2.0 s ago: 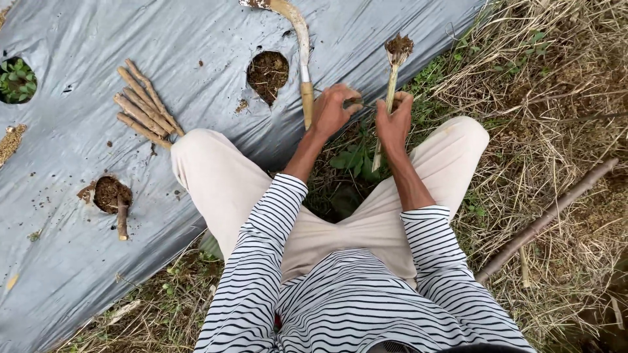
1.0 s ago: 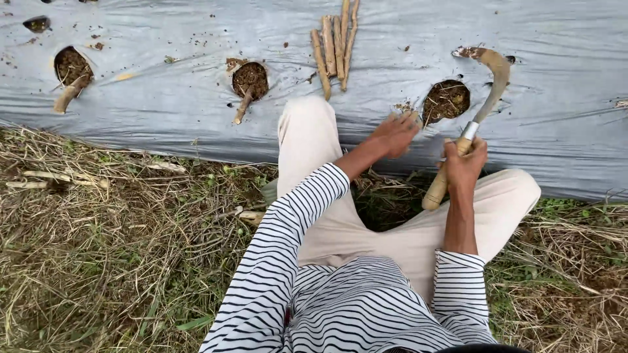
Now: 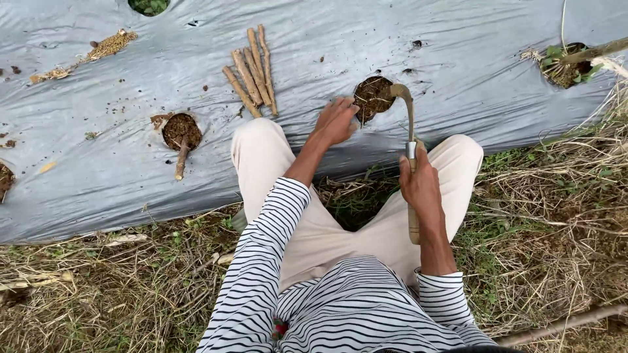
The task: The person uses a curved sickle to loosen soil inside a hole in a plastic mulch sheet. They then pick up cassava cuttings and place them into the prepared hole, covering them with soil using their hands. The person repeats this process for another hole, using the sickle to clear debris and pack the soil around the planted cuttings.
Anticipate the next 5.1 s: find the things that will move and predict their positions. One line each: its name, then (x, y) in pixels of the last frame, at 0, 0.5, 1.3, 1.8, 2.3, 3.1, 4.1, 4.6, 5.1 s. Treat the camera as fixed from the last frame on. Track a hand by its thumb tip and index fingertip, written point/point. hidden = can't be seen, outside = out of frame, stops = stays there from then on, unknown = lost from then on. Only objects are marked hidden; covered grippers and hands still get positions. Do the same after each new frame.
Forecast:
curved sickle with wooden handle: (411, 145) (405, 142) (393, 145) (401, 152) (397, 136) (413, 151) (414, 145) (399, 142) (407, 154)
right hand: (399, 159)/(412, 143) (395, 157)/(410, 143) (387, 156)/(399, 140) (391, 167)/(404, 150) (390, 149)/(401, 138) (401, 163)/(416, 146) (401, 162)/(419, 150) (396, 163)/(410, 148) (398, 171)/(414, 155)

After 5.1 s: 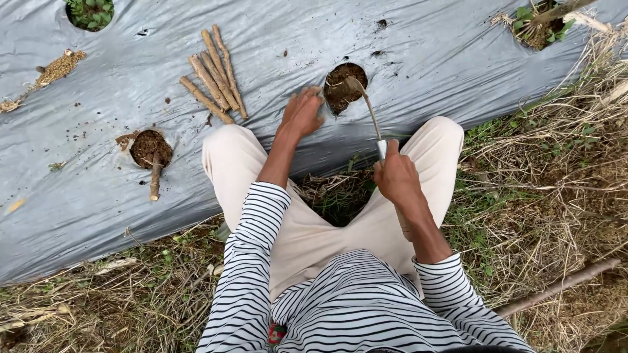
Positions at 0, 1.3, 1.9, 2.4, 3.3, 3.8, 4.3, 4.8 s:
curved sickle with wooden handle: (381, 143) (378, 125) (359, 132) (376, 142) (360, 127) (380, 133) (374, 122) (388, 132)
left hand: (326, 118)/(324, 102) (325, 119)/(320, 100) (319, 113)/(328, 87) (325, 122)/(323, 112) (317, 127)/(325, 117) (316, 125)/(324, 113) (319, 129)/(326, 117) (316, 128)/(324, 119)
right hand: (375, 161)/(390, 143) (370, 146)/(382, 134) (356, 150)/(367, 138) (370, 163)/(382, 150) (357, 148)/(371, 131) (371, 154)/(383, 139) (370, 143)/(380, 133) (380, 152)/(394, 137)

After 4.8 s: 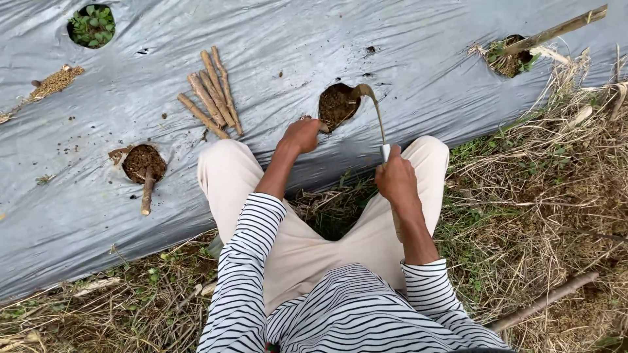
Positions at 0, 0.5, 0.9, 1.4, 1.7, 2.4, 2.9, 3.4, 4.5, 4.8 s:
curved sickle with wooden handle: (385, 147) (370, 139) (369, 142) (368, 163) (371, 159) (373, 159) (395, 132) (384, 105) (374, 97) (375, 100)
left hand: (315, 141)/(323, 132) (313, 141)/(321, 133) (314, 140)/(322, 132) (314, 145)/(314, 120) (312, 147)/(314, 121) (307, 144)/(316, 127) (322, 141)/(326, 124) (356, 113)/(357, 96) (362, 116)/(358, 105) (360, 118)/(358, 103)
right hand: (377, 166)/(390, 152) (368, 158)/(377, 149) (366, 160)/(374, 150) (368, 180)/(381, 159) (371, 178)/(382, 160) (371, 177)/(382, 159) (382, 152)/(385, 151) (379, 102)/(377, 124) (367, 102)/(374, 110) (367, 105)/(374, 112)

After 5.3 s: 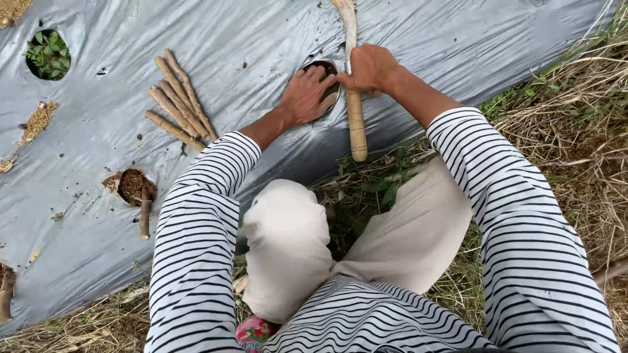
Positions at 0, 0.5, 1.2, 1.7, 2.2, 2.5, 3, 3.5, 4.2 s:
curved sickle with wooden handle: (351, 59) (350, 63) (343, 56) (344, 53) (345, 58) (341, 59) (327, 63) (341, 107) (328, 96)
handful of brown soil: hidden hidden hidden hidden hidden (308, 104) (231, 87) (205, 97) (205, 97)
left hand: (336, 93)/(332, 79) (327, 96)/(324, 81) (323, 93)/(316, 76) (327, 94)/(322, 80) (326, 97)/(317, 94) (315, 102)/(305, 103) (230, 80)/(223, 82) (271, 117)/(258, 95) (276, 129)/(263, 125)
right hand: (344, 74)/(366, 80) (343, 69)/(367, 76) (336, 67)/(358, 74) (334, 70)/(358, 69) (337, 74)/(359, 77) (333, 76)/(359, 75) (323, 82)/(333, 76) (336, 114)/(350, 114) (322, 101)/(342, 98)

